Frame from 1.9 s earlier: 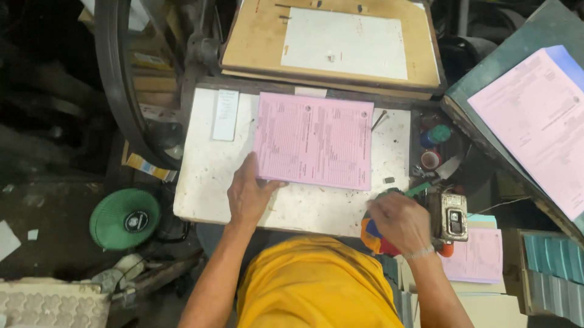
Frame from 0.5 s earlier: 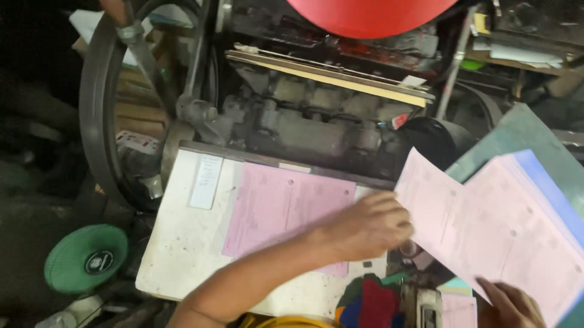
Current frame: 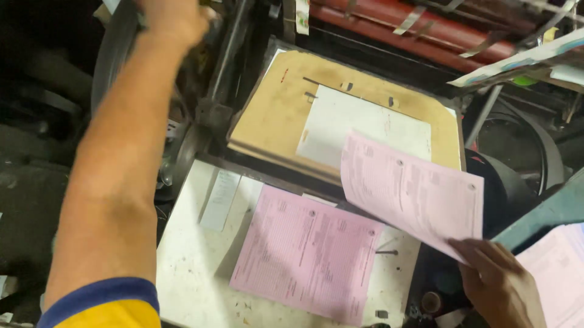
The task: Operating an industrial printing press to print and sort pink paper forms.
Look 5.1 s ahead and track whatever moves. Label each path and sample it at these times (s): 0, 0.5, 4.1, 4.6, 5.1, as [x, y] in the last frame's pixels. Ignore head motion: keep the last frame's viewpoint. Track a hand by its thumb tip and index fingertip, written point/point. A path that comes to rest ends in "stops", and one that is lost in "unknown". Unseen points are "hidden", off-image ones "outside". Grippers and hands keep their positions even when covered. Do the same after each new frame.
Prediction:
press lever with orange handle: [196, 27] hidden hidden [41, 168] outside
pink paper form: [412, 195] [357, 132] [302, 257] stops
right hand: [461, 257]/[454, 241] [398, 166]/[395, 160] unknown

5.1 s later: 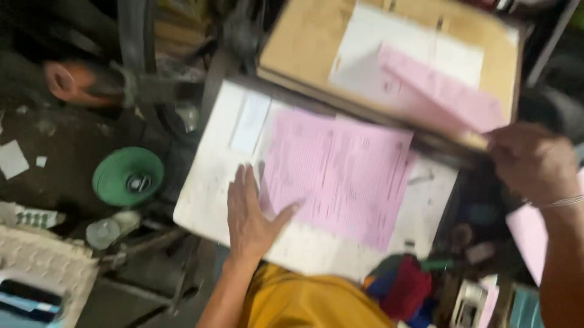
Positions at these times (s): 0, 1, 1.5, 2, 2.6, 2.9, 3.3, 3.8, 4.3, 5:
pink paper form: [443, 96] hidden hidden [407, 51] [329, 166] [321, 181] [334, 186] [344, 204] [344, 204] hidden
pink paper form: hidden hidden hidden hidden [399, 63] [417, 61] [417, 61] [417, 61] [417, 61] [328, 182]
pink paper form: hidden hidden hidden hidden hidden [580, 243] [580, 243] outside [546, 246] [395, 49]
left hand: [293, 200]/[241, 163] [266, 245]/[269, 242] [508, 306]/[508, 293] [419, 136]/[422, 99] [279, 206]/[291, 193] [283, 238]/[279, 178] [289, 219]/[274, 169] [400, 238]/[414, 195] [441, 185]/[459, 157] [285, 225]/[286, 199]

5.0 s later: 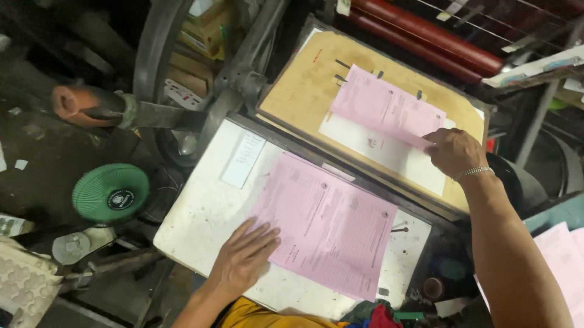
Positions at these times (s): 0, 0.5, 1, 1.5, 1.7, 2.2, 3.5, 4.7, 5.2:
pink paper form: [321, 223] [338, 242] [341, 242] [341, 242] [341, 242] hidden hidden hidden hidden
pink paper form: [388, 109] [394, 113] [401, 117] [410, 123] [402, 123] [327, 190] [342, 231] hidden hidden
pink paper form: hidden [567, 321] outside [504, 292] [486, 227] [400, 113] hidden [327, 212] [346, 212]
pink paper form: hidden hidden hidden hidden hidden hidden outside [395, 115] [408, 118]
left hand: [274, 259]/[279, 234] [283, 272]/[276, 228] [302, 276]/[297, 219] [419, 259]/[431, 248] [377, 177]/[382, 130] [276, 222]/[284, 213] outside/[477, 298] [272, 252]/[281, 235] [284, 252]/[284, 207]
right hand: [428, 150]/[427, 137] [480, 309]/[521, 298] outside outside [508, 314]/[501, 300] [433, 156]/[430, 153] outside [415, 161]/[422, 139] [490, 300]/[533, 290]

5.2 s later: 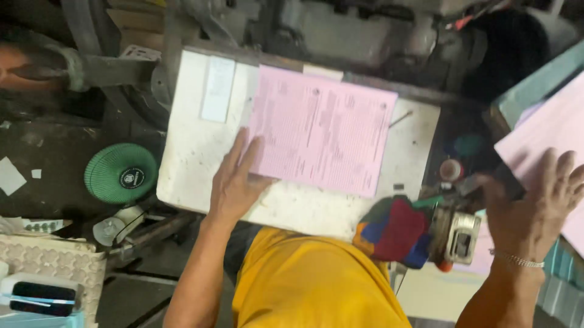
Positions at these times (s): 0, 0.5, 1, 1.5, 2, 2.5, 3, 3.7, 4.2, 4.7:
pink paper form: [321, 130] [310, 143] [310, 143] [310, 143] hidden hidden hidden hidden hidden hidden
pink paper form: [374, 2] outside outside [342, 60] [304, 151] [312, 150] [312, 150] [312, 150] hidden hidden
pink paper form: [552, 146] [529, 140] [504, 131] [408, 29] [365, 10] hidden hidden [343, 61] [301, 143] [305, 154]
pink paper form: hidden hidden hidden hidden hidden outside [543, 157] [402, 22] outside outside
left hand: [274, 189]/[259, 144] [333, 169]/[319, 134] [416, 105]/[422, 69] [311, 85]/[313, 71] [272, 204]/[251, 147] [280, 199]/[254, 145] [449, 217]/[475, 176] [311, 84]/[313, 66] [260, 198]/[251, 155] [272, 202]/[251, 146]
right hand: [494, 182]/[541, 157] [510, 211]/[512, 200] [543, 230]/[535, 220] [455, 78]/[456, 72] [394, 65]/[398, 34] [528, 200]/[552, 191] [524, 222]/[529, 216] [457, 77]/[458, 74] [391, 61]/[397, 28] [520, 217]/[554, 202]

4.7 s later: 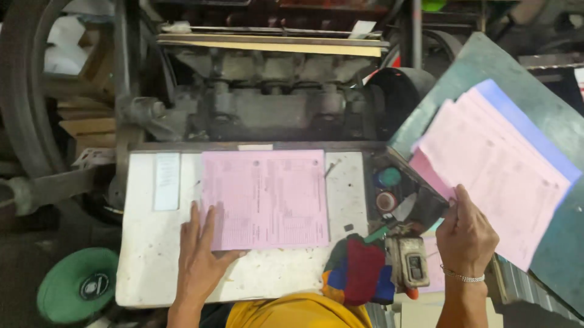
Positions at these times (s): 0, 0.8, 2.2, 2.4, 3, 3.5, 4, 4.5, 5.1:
pink paper form: [269, 69] [274, 57] [254, 192] [251, 192] [251, 192] [251, 192] hidden hidden hidden
pink paper form: [493, 178] [426, 160] hidden hidden hidden [274, 104] [256, 196] [265, 194] [263, 189]
pink paper form: hidden hidden [449, 148] [462, 155] [437, 148] [311, 90] [267, 75] hidden hidden
pink paper form: hidden hidden hidden hidden hidden hidden hidden [463, 158] [437, 165]
left hand: [243, 254]/[211, 207] [322, 154]/[323, 137] [242, 251]/[211, 211] [241, 248]/[208, 206] [421, 187]/[427, 177] [256, 141]/[251, 119] [226, 251]/[222, 230] [243, 255]/[214, 214] [397, 214]/[404, 196]
right hand: [445, 204]/[461, 186] [465, 223]/[457, 212] [422, 190]/[451, 167] [461, 197]/[466, 184] [449, 187]/[440, 177] [377, 125]/[372, 119] [314, 102]/[311, 87] [411, 200]/[441, 171] [445, 222]/[440, 213]

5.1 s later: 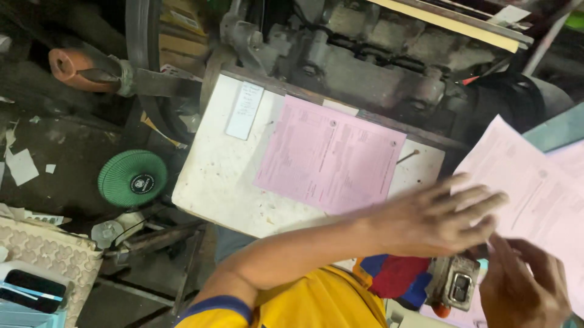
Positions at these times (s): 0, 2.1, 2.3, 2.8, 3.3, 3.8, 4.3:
pink paper form: [525, 196] hidden hidden [371, 48] [315, 142] [308, 160] [326, 152]
pink paper form: hidden hidden [512, 175] [470, 124] [372, 47] [367, 27] hidden
left hand: [465, 229]/[483, 214] [310, 200]/[298, 156] [460, 237]/[487, 215] [371, 110]/[372, 60] [270, 170]/[275, 152] [273, 217]/[263, 166] [283, 195]/[267, 146]

